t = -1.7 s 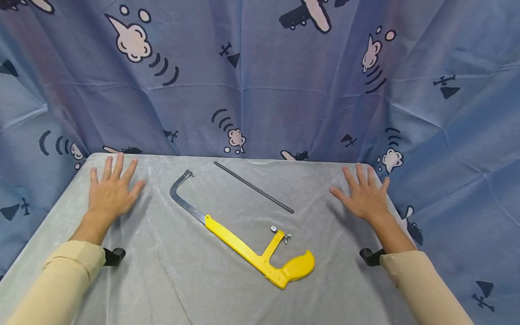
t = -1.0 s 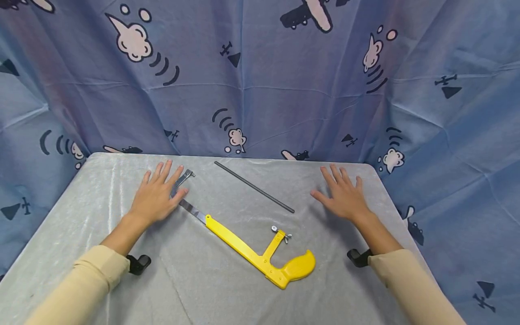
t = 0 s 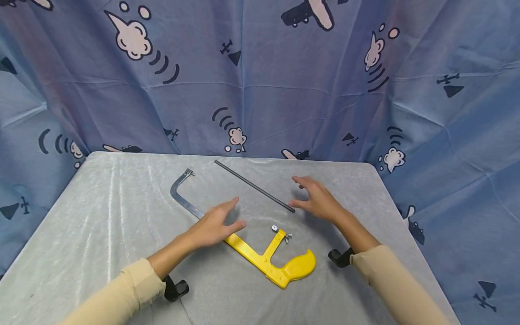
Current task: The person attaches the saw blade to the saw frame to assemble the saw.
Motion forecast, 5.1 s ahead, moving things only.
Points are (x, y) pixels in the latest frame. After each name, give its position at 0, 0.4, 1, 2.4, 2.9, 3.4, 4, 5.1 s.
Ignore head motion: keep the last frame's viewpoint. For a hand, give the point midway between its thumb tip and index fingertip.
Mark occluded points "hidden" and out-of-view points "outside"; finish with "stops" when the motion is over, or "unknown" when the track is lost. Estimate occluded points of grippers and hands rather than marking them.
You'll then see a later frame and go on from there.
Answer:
yellow hacksaw frame: (238, 245) (238, 245) (238, 245) (229, 234) stops
left hand: (250, 209) (260, 220) (272, 236) (279, 249) stops
right hand: (299, 190) (296, 193) (290, 197) (288, 201) (287, 201) (287, 201) (284, 200) (279, 201)

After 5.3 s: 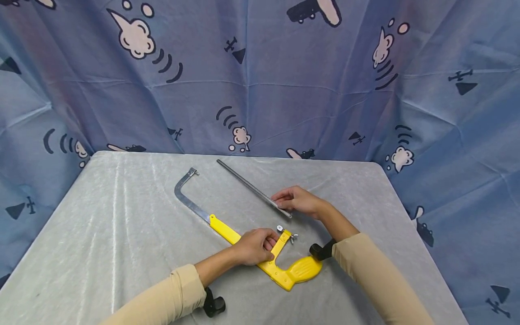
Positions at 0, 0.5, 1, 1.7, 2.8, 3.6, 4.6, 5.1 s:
thin metal saw blade: (254, 189) (243, 188) (240, 193) (238, 197) stops
right hand: (283, 202) (275, 203) (272, 207) (272, 210) (272, 214) (273, 215) (295, 222) (300, 227)

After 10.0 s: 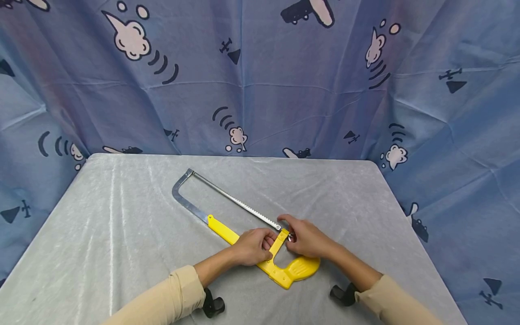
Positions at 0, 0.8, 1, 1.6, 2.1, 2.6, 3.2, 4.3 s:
right hand: (291, 231) (300, 234) (301, 233) (302, 236) (300, 239) (299, 236) (300, 233) (299, 238)

